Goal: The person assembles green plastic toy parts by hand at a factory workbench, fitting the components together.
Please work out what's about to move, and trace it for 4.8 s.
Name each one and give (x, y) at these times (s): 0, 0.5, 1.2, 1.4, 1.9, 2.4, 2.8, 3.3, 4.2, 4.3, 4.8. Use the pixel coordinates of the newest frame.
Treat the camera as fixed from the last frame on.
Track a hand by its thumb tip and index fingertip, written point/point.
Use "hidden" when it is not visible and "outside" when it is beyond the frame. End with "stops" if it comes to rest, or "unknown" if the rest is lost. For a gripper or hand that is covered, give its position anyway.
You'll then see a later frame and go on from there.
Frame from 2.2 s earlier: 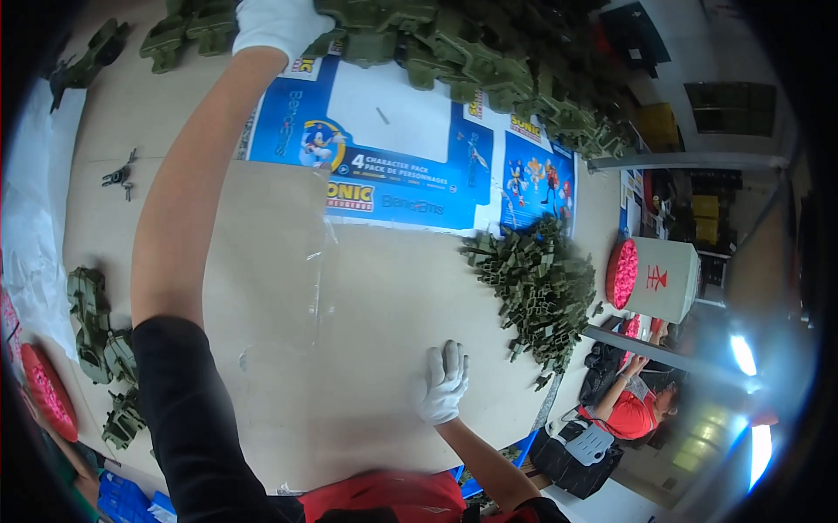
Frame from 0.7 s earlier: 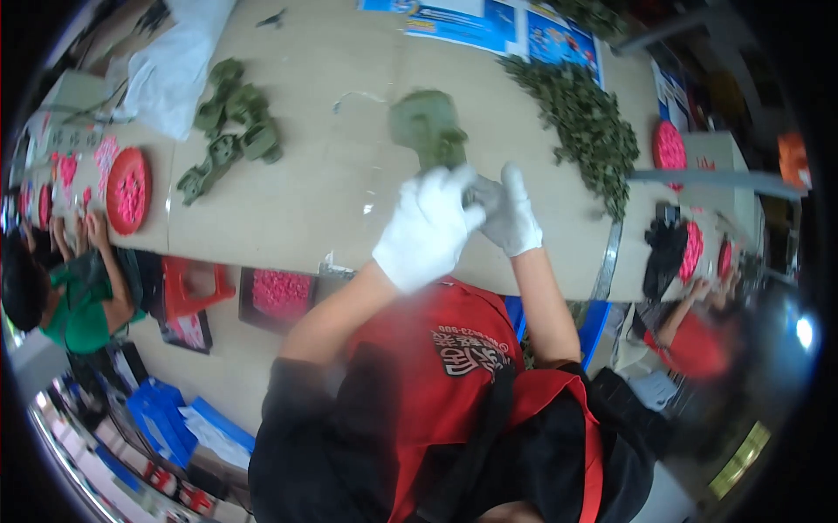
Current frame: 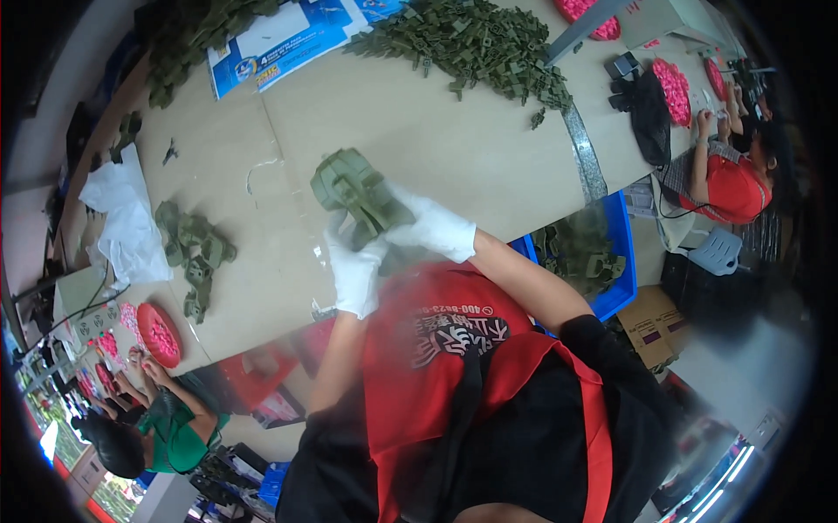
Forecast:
green plastic toy vehicle body: (360, 199) (363, 218) (384, 218) (380, 225) (387, 225) (414, 224) (360, 227) (367, 255) (297, 297) (302, 292) (320, 272)
green plastic toy chassis plate: (357, 194) (382, 172) stops
small green plastic fitting: (537, 119) (537, 119) (537, 119) (537, 119) (537, 119) (503, 147) (465, 180) (441, 267) (352, 221) (362, 227) (379, 278)
left hand: (384, 236)/(344, 212) (322, 271)/(363, 201) (408, 221)/(378, 183) (409, 235)/(373, 200) (424, 232)/(380, 203) (415, 237)/(416, 217) (370, 223)/(372, 215) (386, 254)/(373, 237) (298, 292)/(303, 280) (309, 283)/(307, 274) (356, 272)/(343, 256)
right hand: (385, 231)/(380, 174) (435, 90)/(459, 85) (415, 190)/(411, 175) (401, 190)/(414, 183) (401, 190)/(411, 188) (518, 117)/(531, 119) (465, 197)/(457, 176) (428, 277)/(432, 273) (360, 230)/(359, 209) (380, 231)/(373, 209) (396, 278)/(396, 267)

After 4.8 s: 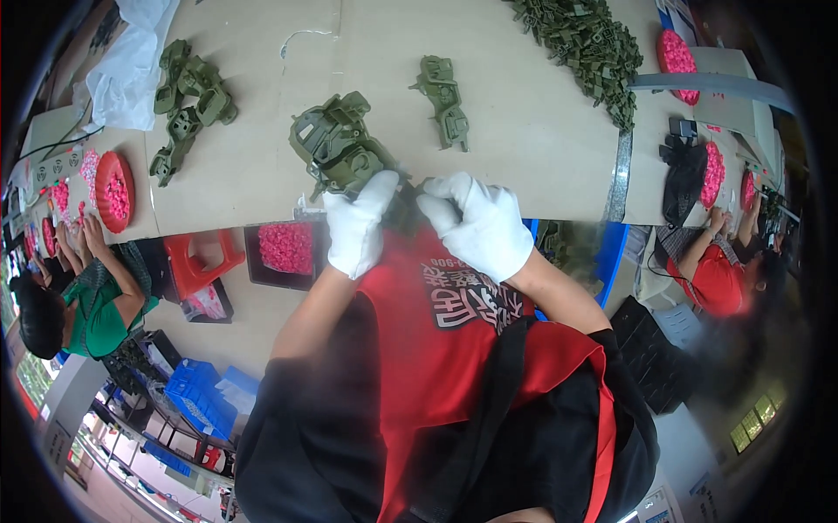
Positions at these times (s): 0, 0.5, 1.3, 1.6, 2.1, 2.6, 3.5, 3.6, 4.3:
green plastic toy vehicle body: (354, 160) (358, 170) (371, 153) (393, 143) (374, 126) (438, 186) (432, 206) (440, 202) (422, 227)
green plastic toy chassis plate: (443, 101) (443, 101) (452, 120) (411, 161) (393, 136) (445, 177) (435, 195) (442, 191) hidden
left hand: (387, 178)/(379, 154) (394, 200)/(390, 171) (345, 160)/(374, 132) (342, 177)/(386, 120) (383, 123)/(371, 86) (423, 215)/(403, 154) (444, 212)/(425, 168) (432, 207)/(407, 149) (448, 257)/(433, 201)
right hand: (429, 202)/(438, 190) (424, 194)/(431, 185) (456, 103)/(453, 83) (434, 138)/(426, 112) (416, 115)/(414, 76) (470, 213)/(461, 148) (477, 171)/(469, 149) (493, 167)/(486, 144) (415, 245)/(404, 197)

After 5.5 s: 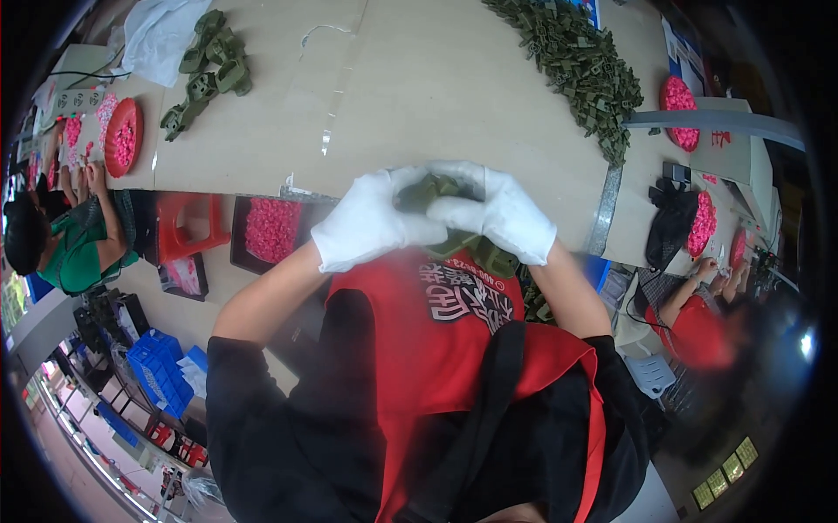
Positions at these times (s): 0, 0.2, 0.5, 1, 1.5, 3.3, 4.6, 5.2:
green plastic toy vehicle body: (448, 220) (462, 236) (477, 226) (422, 227) (376, 154) hidden hidden hidden
green plastic toy chassis plate: (443, 203) (454, 215) (473, 213) (428, 179) (376, 144) hidden hidden hidden
left hand: (436, 232)/(436, 179) (451, 242)/(447, 192) (451, 215)/(451, 184) (418, 201)/(420, 193) (395, 187)/(387, 141) unknown
right hand: (436, 217)/(425, 174) (441, 222)/(441, 196) (459, 229)/(442, 182) (403, 232)/(421, 187) (376, 151)/(379, 80) (364, 23)/outside (374, 5)/outside (271, 147)/(283, 121)

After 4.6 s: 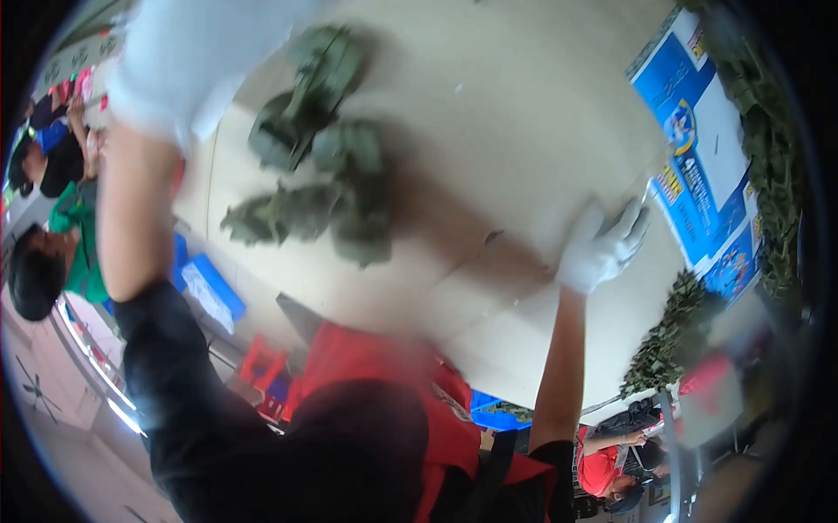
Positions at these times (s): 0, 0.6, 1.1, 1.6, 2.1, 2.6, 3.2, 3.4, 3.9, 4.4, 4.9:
green plastic toy vehicle body: (281, 214) (279, 243) (510, 381) (481, 391) (506, 403) (500, 411) (500, 431) (505, 434) (503, 395) (490, 415) (472, 435)
green plastic toy chassis plate: hidden (271, 436) outside (540, 481) (562, 478) stops
small green plastic fitting: hidden hidden hidden hidden hidden (575, 412) (531, 455) hidden hidden hidden hidden
small green plastic fitting: hidden hidden hidden hidden hidden (619, 395) (619, 395) (619, 395) (629, 323) (499, 459) (487, 466)
left hand: (310, 32)/outside (282, 288)/(256, 260) (463, 413)/(465, 392) (467, 425)/(488, 391) (511, 433)/(528, 391) (520, 431)/(525, 412) (514, 449)/(528, 440) (516, 450)/(527, 446) (512, 417)/(526, 386) (496, 439)/(511, 423) (478, 456)/(494, 450)
right hand: (597, 205)/(637, 201) (399, 372)/(418, 345) (469, 413)/(501, 390) (515, 377)/(530, 356) (661, 294)/(668, 290) (570, 417)/(576, 412) (532, 456)/(535, 456) (540, 452)/(542, 453) (620, 324)/(628, 324) (491, 450)/(494, 450) (481, 453)/(489, 459)

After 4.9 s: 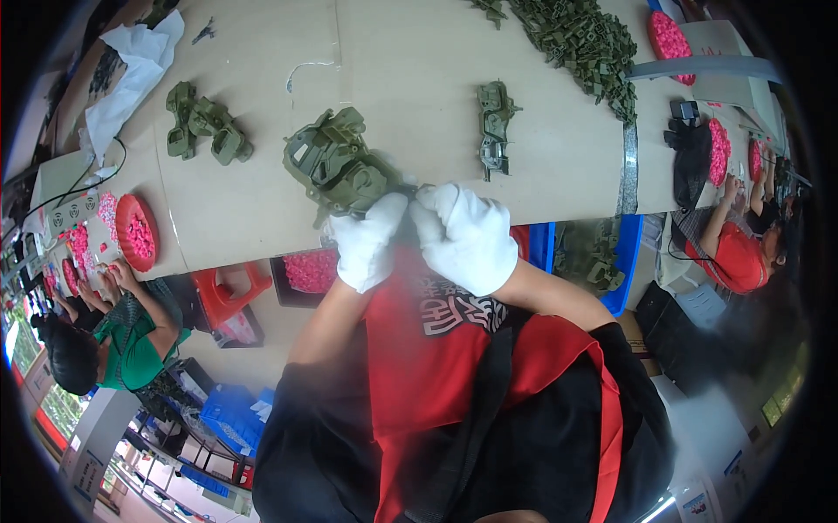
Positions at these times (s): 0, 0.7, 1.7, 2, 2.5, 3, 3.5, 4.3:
green plastic toy vehicle body: (354, 173) (380, 150) (382, 149) (354, 164) (343, 178) (357, 168) (340, 161) (329, 159)
green plastic toy chassis plate: (495, 127) (495, 127) (476, 135) (464, 112) (435, 122) (373, 174) (363, 183) (356, 182)
small green plastic fitting: (411, 194) (440, 172) hidden hidden hidden hidden hidden hidden
left hand: (397, 199)/(384, 161) (403, 163)/(398, 136) (386, 147)/(379, 117) (359, 169)/(348, 136) (325, 189)/(350, 147) (376, 183)/(358, 122) (301, 176)/(324, 124) (299, 173)/(323, 113)
right hand: (424, 213)/(430, 204) (434, 189)/(438, 178) (479, 121)/(496, 119) (433, 140)/(440, 125) (438, 106)/(431, 82) (372, 150)/(360, 128) (333, 144)/(318, 122) (327, 134)/(315, 118)

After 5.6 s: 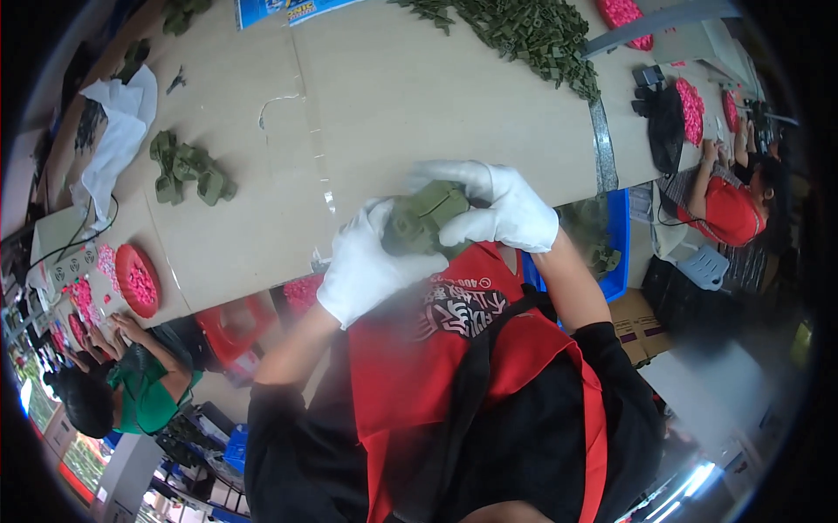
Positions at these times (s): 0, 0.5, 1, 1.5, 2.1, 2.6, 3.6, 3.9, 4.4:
green plastic toy vehicle body: (426, 220) (428, 222) (412, 220) (402, 251) (398, 219) (352, 172) hidden hidden hidden
green plastic toy chassis plate: (429, 209) (430, 209) (407, 203) (392, 238) (386, 209) (352, 163) hidden hidden hidden
left hand: (436, 256)/(405, 200) (436, 244)/(425, 219) (392, 244)/(364, 197) (395, 270)/(377, 217) (394, 228)/(360, 173) (361, 244)/(332, 187) outside outside (147, 144)/(137, 134)
right hand: (445, 244)/(420, 180) (428, 219)/(416, 184) (474, 180)/(470, 160) (403, 253)/(381, 218) (405, 250)/(392, 197) (359, 186)/(328, 106) (334, 118)/(340, 84) (332, 125)/(341, 90) (329, 97)/(336, 74)

